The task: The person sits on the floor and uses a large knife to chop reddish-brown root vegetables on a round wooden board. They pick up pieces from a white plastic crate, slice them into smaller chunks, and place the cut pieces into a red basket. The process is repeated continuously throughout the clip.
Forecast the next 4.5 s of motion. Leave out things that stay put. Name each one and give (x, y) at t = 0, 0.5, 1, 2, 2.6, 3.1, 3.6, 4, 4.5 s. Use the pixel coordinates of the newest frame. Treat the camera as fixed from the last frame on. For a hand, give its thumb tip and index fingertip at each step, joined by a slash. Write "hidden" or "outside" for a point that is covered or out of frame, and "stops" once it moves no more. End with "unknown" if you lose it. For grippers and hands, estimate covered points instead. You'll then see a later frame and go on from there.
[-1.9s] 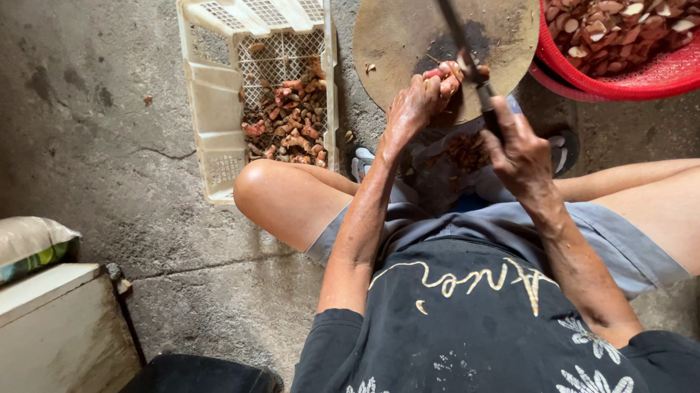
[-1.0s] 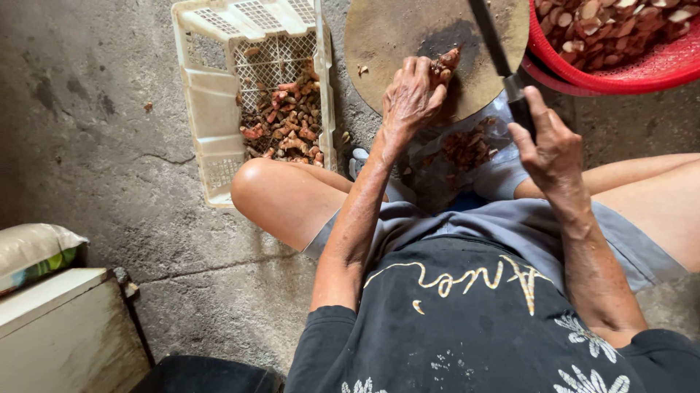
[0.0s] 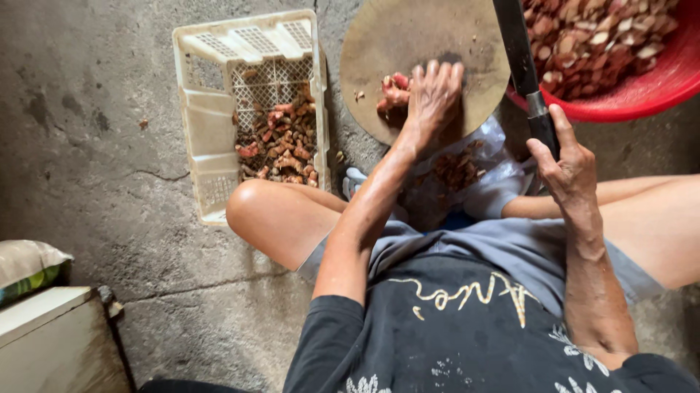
large black-handled knife: (524, 72) outside outside outside (461, 89) (455, 87) (451, 78) (437, 78) (428, 84)
knobby pink-red root: (395, 94) (395, 94) (395, 94) (395, 94) (423, 100) (426, 105) stops
left hand: (453, 84)/(455, 74) (472, 182)/(471, 168) (420, 140)/(422, 136) (606, 52)/(598, 7) (413, 122)/(404, 109) (421, 125)/(410, 112) (425, 125)/(415, 116) (422, 126)/(413, 117) (419, 122)/(412, 113)
right hand: (531, 140)/(557, 101) outside outside (675, 235)/outside (483, 155)/(497, 117) (481, 152)/(493, 113) (479, 147)/(491, 108) (472, 147)/(478, 111) (467, 151)/(469, 115)

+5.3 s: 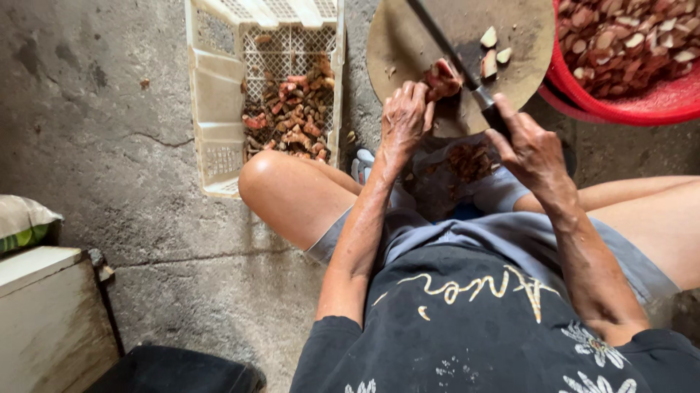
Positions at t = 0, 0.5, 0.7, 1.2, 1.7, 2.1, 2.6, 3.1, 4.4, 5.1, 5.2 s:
large black-handled knife: (456, 61) (457, 61) (461, 63) (466, 64) (454, 61) (478, 61) (470, 63) (467, 63) (463, 55) (480, 59) (468, 62)
knobby pink-red root: (441, 81) (435, 75) (438, 77) (439, 73) (434, 78) (439, 75) (439, 75) (440, 75) (450, 72) stops
left hand: (432, 101)/(424, 88) (433, 97)/(422, 90) (434, 101)/(422, 88) (434, 96)/(424, 86) (432, 100)/(422, 86) (434, 98)/(423, 88) (435, 97)/(424, 87) (435, 99)/(425, 89) (444, 84)/(437, 78) stops
right hand: (489, 133)/(499, 92) (484, 130)/(494, 93) (493, 140)/(505, 103) (495, 144)/(507, 106) (484, 135)/(491, 99) (492, 136)/(511, 98) (482, 134)/(498, 99) (480, 137)/(493, 102) (487, 131)/(499, 93) (494, 136)/(514, 99) (488, 135)/(502, 100)

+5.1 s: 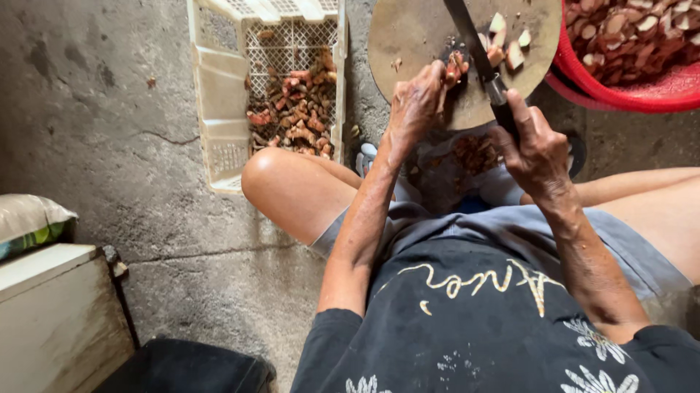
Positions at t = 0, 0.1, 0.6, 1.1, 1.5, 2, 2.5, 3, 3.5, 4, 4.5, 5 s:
large black-handled knife: (480, 57) (468, 61) (489, 58) (481, 62) (477, 57) (445, 63) (442, 55) (458, 55) (459, 57) (447, 58) (476, 63) (467, 58)
knobby pink-red root: (454, 69) (454, 74) (446, 90) (450, 76) (451, 79) (448, 87) stops
left hand: (446, 85)/(437, 82) (445, 84)/(438, 82) (421, 92)/(417, 87) (442, 71)/(447, 58) (444, 95)/(436, 80) (449, 90)/(444, 81) (443, 97)/(440, 89) (446, 90)/(444, 84) (450, 93)/(449, 85) (444, 94)/(441, 87) (441, 102)/(434, 94) (438, 99)/(433, 90)
right hand: (496, 134)/(515, 96) (490, 133)/(503, 98) (501, 126)/(521, 83) (497, 137)/(517, 98) (494, 132)/(512, 94) (481, 134)/(488, 98) (479, 131)/(485, 94) (489, 130)/(498, 93) (491, 130)/(500, 93) (482, 133)/(489, 97) (491, 142)/(509, 106) (495, 135)/(507, 99)

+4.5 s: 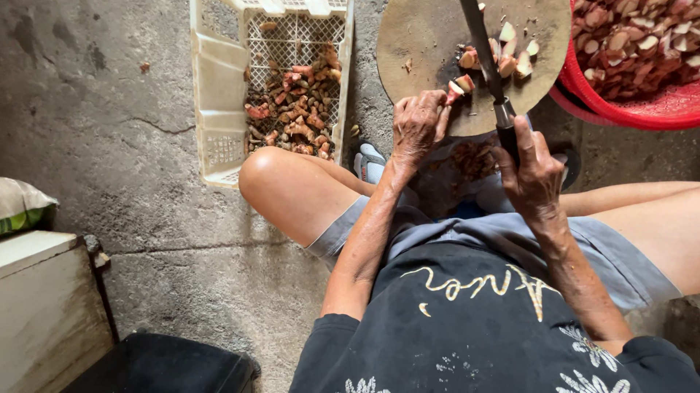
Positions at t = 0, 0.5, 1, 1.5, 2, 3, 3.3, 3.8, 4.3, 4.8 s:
large black-handled knife: (490, 70) (481, 64) (468, 67) (463, 65) (458, 69) (455, 70) (450, 66) (633, 68) (481, 58) (511, 38)
left hand: (449, 106)/(443, 98) (446, 103)/(443, 93) (446, 98)/(442, 91) (444, 98)/(441, 91) (446, 101)/(442, 90) (445, 100)/(438, 89) (446, 93)/(441, 88) (467, 114)/(458, 112) (413, 139)/(408, 133) (251, 93)/(249, 84)
right hand: (497, 151)/(521, 117) (502, 143)/(518, 109) (502, 150)/(515, 115) (492, 143)/(503, 107) (484, 146)/(492, 111) (480, 150)/(492, 115) (478, 145)/(489, 109) (604, 131)/(641, 103) (509, 143)/(524, 109) (531, 139)/(552, 112)

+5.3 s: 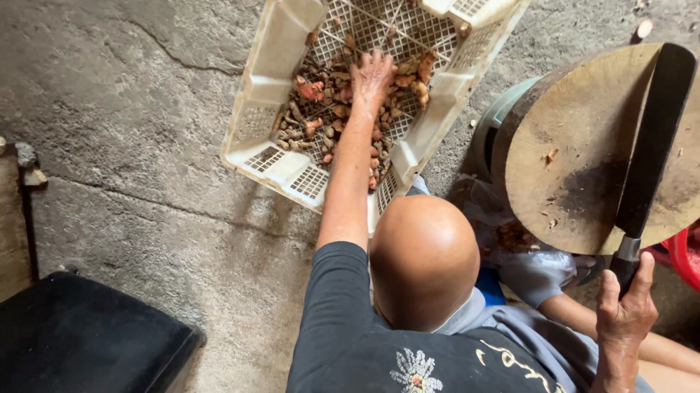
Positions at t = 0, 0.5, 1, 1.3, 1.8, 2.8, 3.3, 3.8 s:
large black-handled knife: (650, 166) (658, 181) (644, 192) (646, 192) (629, 187) (689, 213) (680, 207) (673, 210)
orange-brown root piece: hidden (412, 65) (604, 131) (613, 186) (609, 180) (608, 187) stops
branched red root piece: hidden (401, 84) (496, 142) (581, 194) stops
left hand: (376, 75)/(386, 60) (408, 56)/(422, 49) (613, 138)/(588, 128) (619, 185)/(620, 175) (598, 193)/(604, 181) (590, 192)/(600, 183) (592, 197)/(600, 184) (590, 195)/(594, 184)
right hand: (607, 274)/(646, 263) (610, 273)/(645, 264) (601, 269)/(642, 253) (603, 261)/(645, 244) (594, 255)/(630, 235) (630, 269)/(689, 258) (626, 267)/(679, 253) (617, 271)/(672, 258)

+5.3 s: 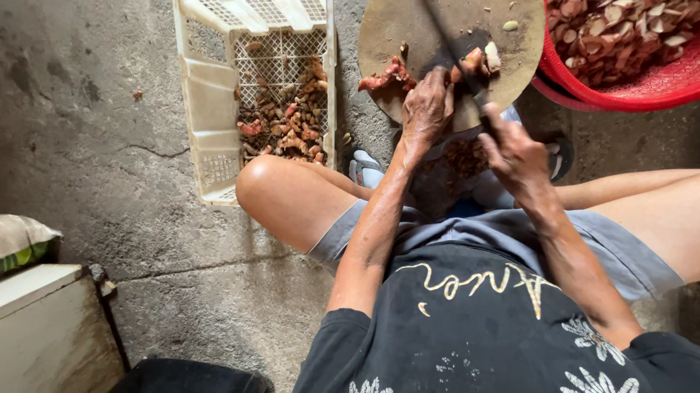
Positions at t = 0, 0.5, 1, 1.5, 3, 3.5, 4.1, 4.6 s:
large black-handled knife: (460, 66) (468, 113) (591, 84) (464, 85) (489, 81) (481, 82) (460, 82) (473, 79)
branched red root piece: (387, 77) (387, 77) (413, 67) (430, 87) (447, 78) (450, 82) (444, 89) (429, 78)
left hand: (450, 86)/(445, 78) (368, 81)/(368, 72) (398, 89)/(396, 89) (412, 96)/(406, 98) (418, 117)/(432, 97) (436, 110)/(429, 102) (434, 110)/(427, 109) (413, 102)/(417, 113)
right hand: (483, 138)/(494, 104) (510, 197)/(521, 162) (580, 160)/(611, 132) (494, 158)/(506, 123) (499, 137)/(519, 104) (494, 137)/(511, 103) (480, 138)/(491, 104) (487, 136)/(502, 100)

